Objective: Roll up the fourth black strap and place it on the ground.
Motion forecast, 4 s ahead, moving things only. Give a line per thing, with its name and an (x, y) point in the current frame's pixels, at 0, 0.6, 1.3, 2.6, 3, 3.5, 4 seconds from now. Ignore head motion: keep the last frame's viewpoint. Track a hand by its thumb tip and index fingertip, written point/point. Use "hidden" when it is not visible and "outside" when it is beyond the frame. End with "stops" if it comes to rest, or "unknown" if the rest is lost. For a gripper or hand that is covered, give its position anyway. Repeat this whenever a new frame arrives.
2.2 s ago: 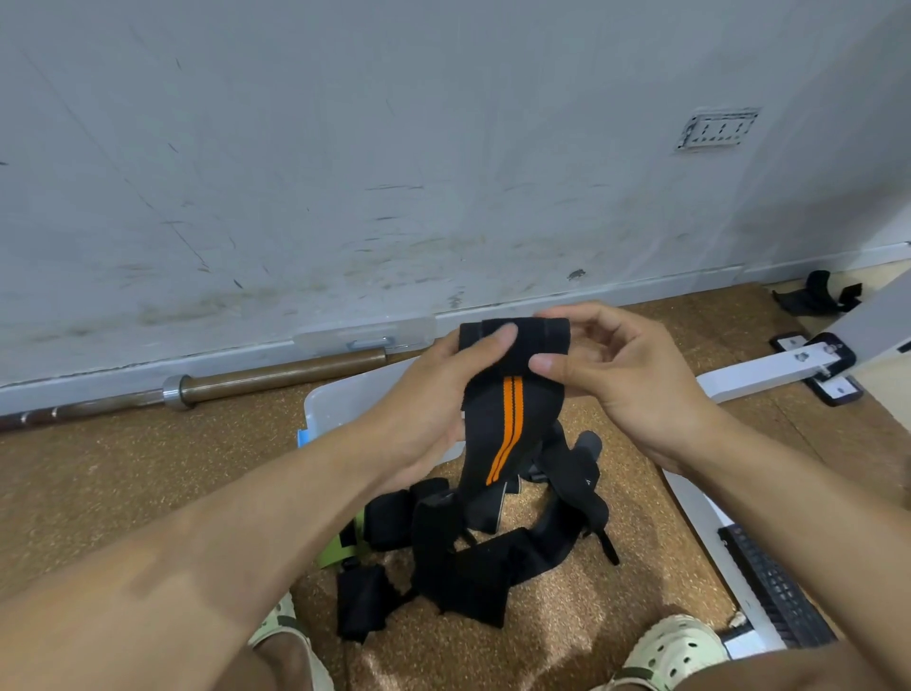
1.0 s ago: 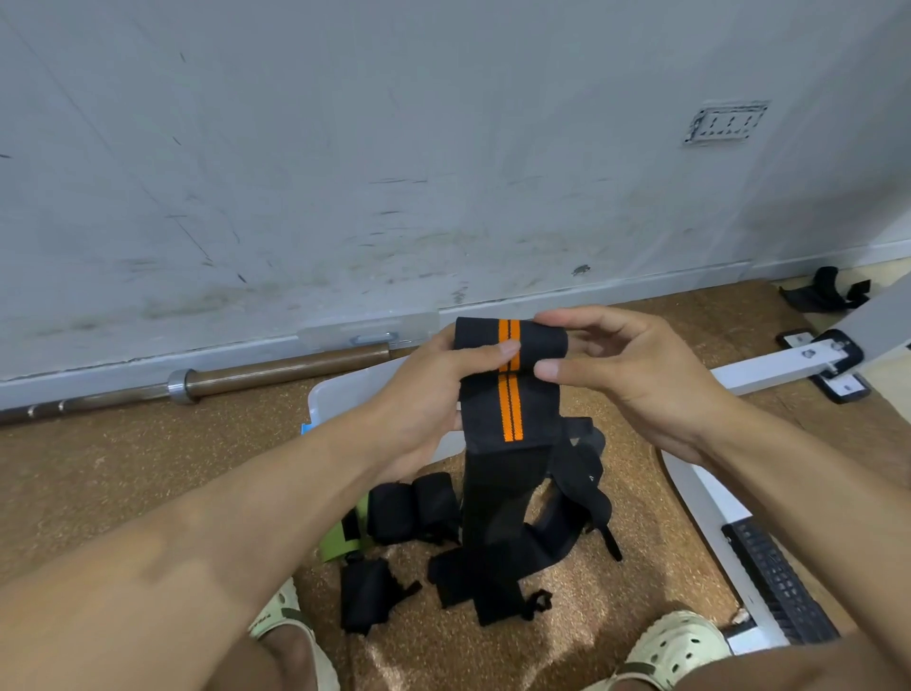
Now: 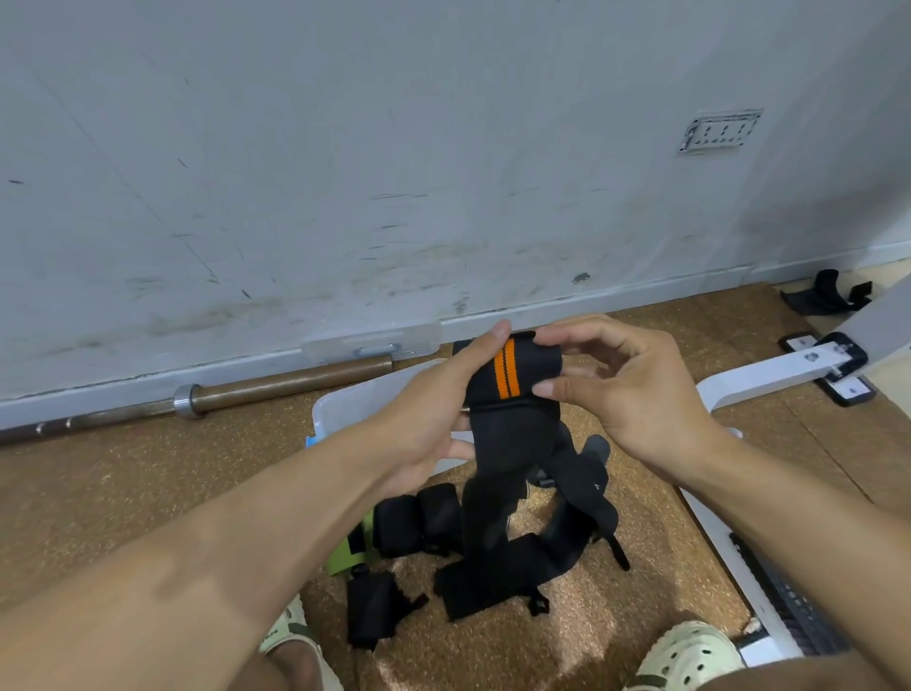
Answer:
left hand: (512, 327)/(535, 361) (515, 393)/(500, 326) (522, 380)/(515, 339) (529, 392)/(505, 329) (515, 343)/(522, 343) (522, 366)/(508, 320) (517, 383)/(502, 314)
right hand: (538, 391)/(540, 343) (528, 385)/(511, 347) (529, 401)/(522, 320) (538, 388)/(528, 313) (521, 404)/(524, 327) (536, 384)/(520, 329) (530, 399)/(520, 311)

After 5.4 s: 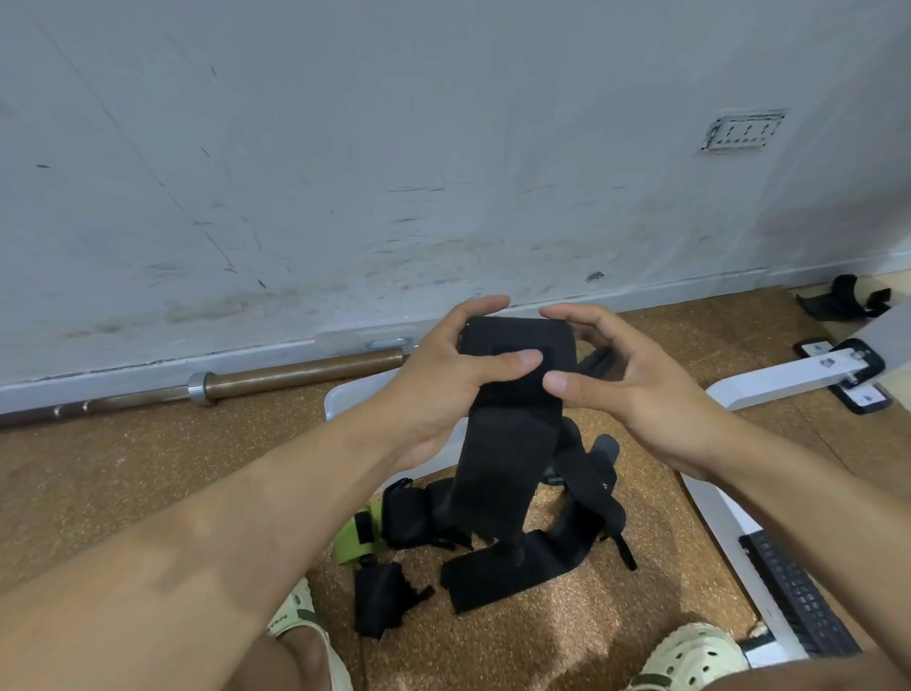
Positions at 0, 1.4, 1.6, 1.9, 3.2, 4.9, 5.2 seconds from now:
black wrist strap with orange stripes: (515, 378) (522, 362) (517, 360) (520, 360) (506, 397) (420, 585) (397, 595)
left hand: (539, 360)/(518, 303) (529, 325)/(524, 318) (525, 343)/(512, 307) (535, 368)/(515, 301) (499, 355)/(482, 344) unknown
right hand: (556, 382)/(544, 311) (551, 389)/(551, 314) (560, 371)/(545, 309) (558, 374)/(540, 321) (512, 409)/(512, 354) (422, 579)/(443, 550) (405, 583)/(421, 562)

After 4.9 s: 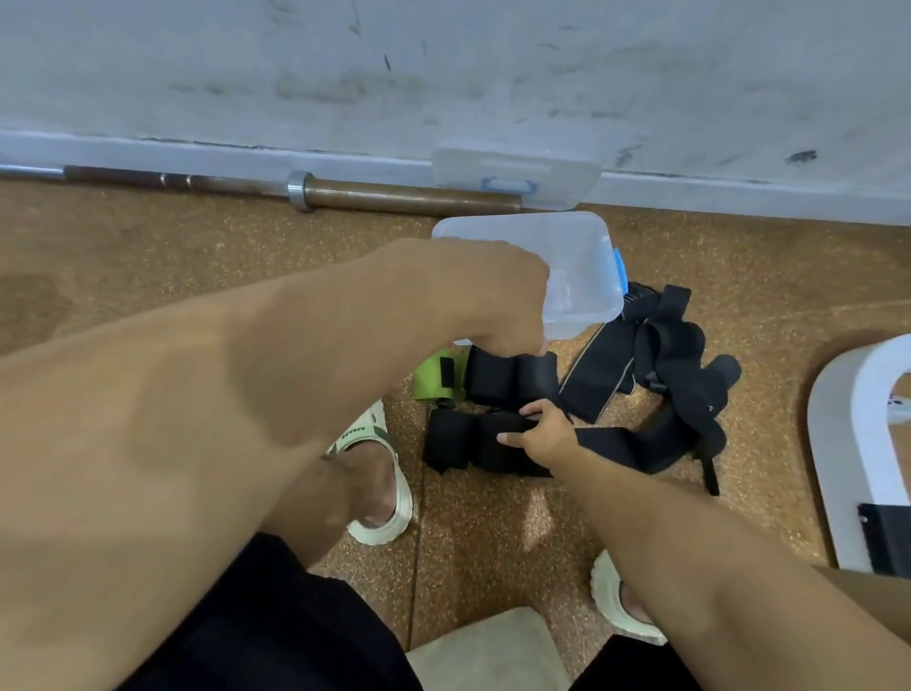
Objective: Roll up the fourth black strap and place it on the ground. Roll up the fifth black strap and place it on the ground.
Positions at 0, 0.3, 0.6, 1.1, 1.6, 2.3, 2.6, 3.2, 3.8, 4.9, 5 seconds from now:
black wrist strap with orange stripes: (500, 442) (475, 443) stops
black strap with yellow XUEYING lettering: (633, 449) (633, 449) (633, 449) (633, 449) (632, 466) outside outside outside outside outside (850, 330)
right hand: (497, 437)/(522, 418) (478, 435)/(497, 421) (487, 429)/(506, 420) (615, 410)/(617, 391) (660, 435)/(643, 435) (770, 369)/(819, 326) (819, 316)/(844, 260) (868, 238)/(846, 244) (806, 366)/(817, 254) (907, 213)/(864, 222) (829, 264)/(823, 254)

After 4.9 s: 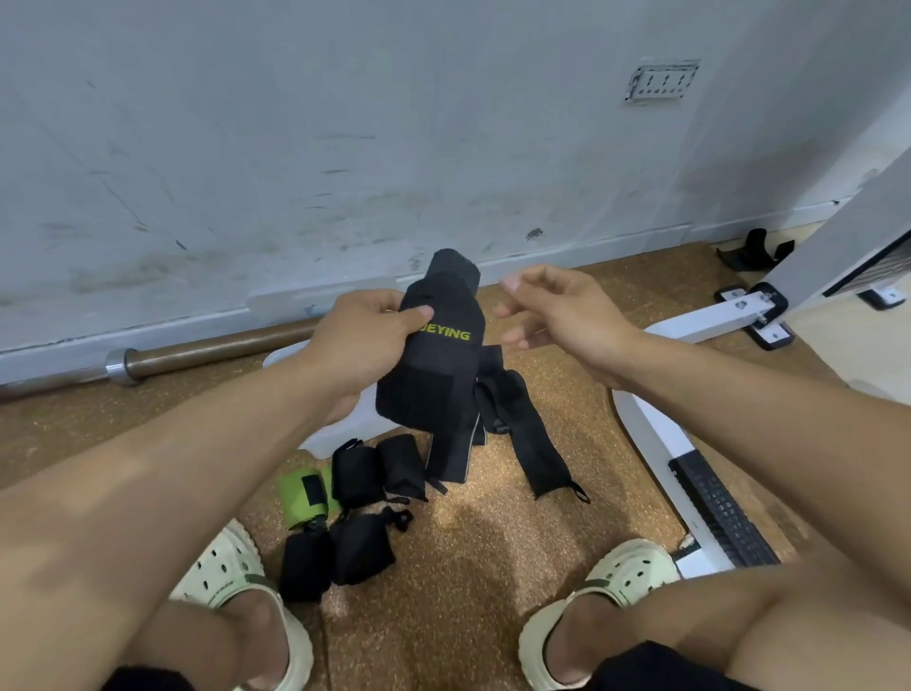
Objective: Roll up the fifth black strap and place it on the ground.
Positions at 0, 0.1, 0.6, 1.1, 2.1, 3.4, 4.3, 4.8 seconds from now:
black strap with yellow XUEYING lettering: (437, 349) (426, 374) (421, 379) (441, 374) (461, 255) (421, 314) (423, 310) (481, 320)
plain black strap with thumb loop: (530, 435) (530, 435) (520, 417) (509, 410) (509, 336) (512, 348) (525, 344) (492, 424)
left hand: (427, 305)/(435, 318) (418, 319)/(426, 329) (422, 332)/(419, 347) (447, 322)/(437, 340) (489, 298)/(479, 281) (425, 268)/(415, 272) (420, 269)/(424, 278) (465, 302)/(468, 307)
right hand: (508, 282)/(502, 289) (510, 315)/(511, 309) (527, 478)/(531, 455) (523, 438)/(526, 438) (541, 215)/(553, 208) (508, 298)/(521, 256) (532, 252)/(536, 291) (524, 255)/(480, 270)

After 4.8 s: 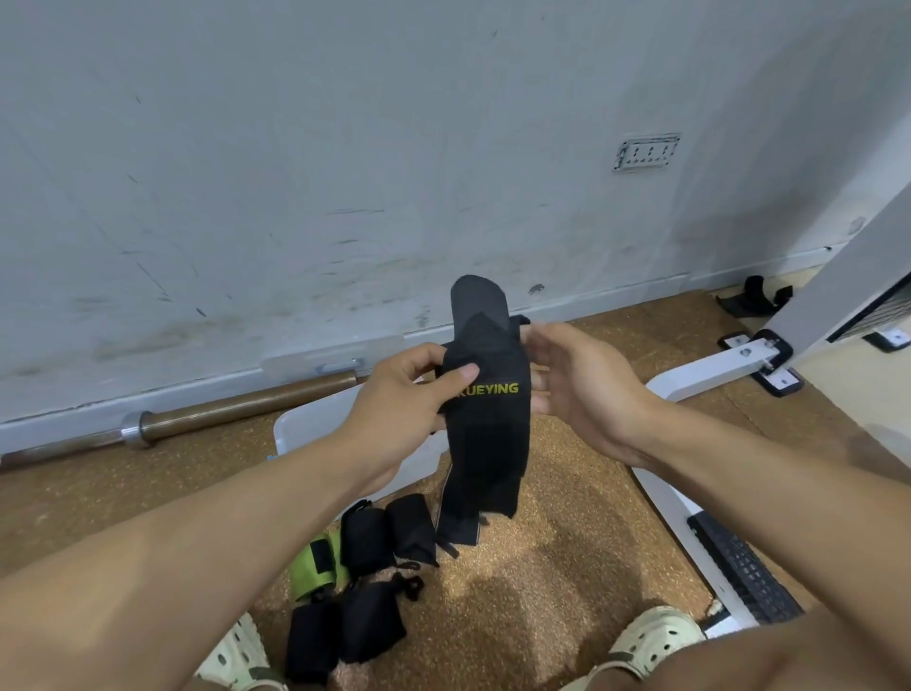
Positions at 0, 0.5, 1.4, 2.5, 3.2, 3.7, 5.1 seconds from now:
black strap with yellow XUEYING lettering: (487, 392) (509, 401) (512, 422) (551, 459) (554, 428) (498, 453) (481, 441)
plain black strap with thumb loop: (501, 496) (434, 416) (462, 379) (437, 388) (440, 402) (427, 367) (465, 330)
left hand: (471, 371)/(474, 376) (418, 340)/(405, 322) (471, 356)/(474, 375) (425, 326)/(442, 336) (438, 352)/(429, 339) (416, 343)/(426, 335) (460, 360)/(481, 331)
right hand: (526, 326)/(484, 340) (510, 381)/(494, 328) (500, 320)/(493, 333) (478, 393)/(499, 409) (505, 355)/(486, 355) (518, 372)/(519, 383) (477, 373)/(481, 364)

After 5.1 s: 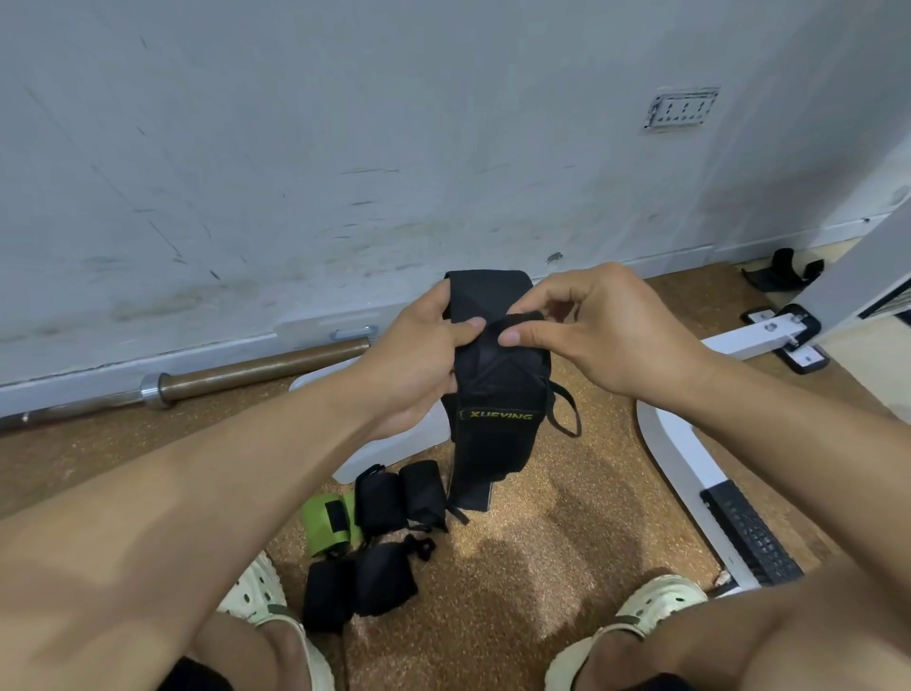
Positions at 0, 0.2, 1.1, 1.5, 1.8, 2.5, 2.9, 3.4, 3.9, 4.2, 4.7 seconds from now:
black strap with yellow XUEYING lettering: (501, 406) (503, 406) (512, 416) (484, 403) (449, 424) (492, 421) (524, 414) (535, 380) (495, 390) (513, 345) (480, 315)
plain black strap with thumb loop: (487, 292) (488, 297) (484, 308) (462, 304) (454, 324) (426, 498) (440, 492) (490, 478) (458, 461) (484, 453) (468, 439)
left hand: (481, 323)/(503, 293) (480, 324)/(504, 298) (509, 382)/(516, 315) (481, 317)/(484, 309) (478, 319)/(454, 310) (487, 323)/(490, 313) (458, 326)/(443, 278) (482, 355)/(506, 316) (397, 333)/(390, 266) (527, 361)/(498, 284) (474, 298)/(482, 312)
right hand: (500, 335)/(504, 326) (499, 338)/(504, 328) (497, 341)/(518, 320) (498, 356)/(522, 368) (497, 379)/(540, 388) (484, 392)/(494, 383) (527, 387)/(529, 379) (522, 330)/(528, 304) (502, 352)/(532, 327) (507, 311)/(518, 289) (496, 352)/(490, 279)

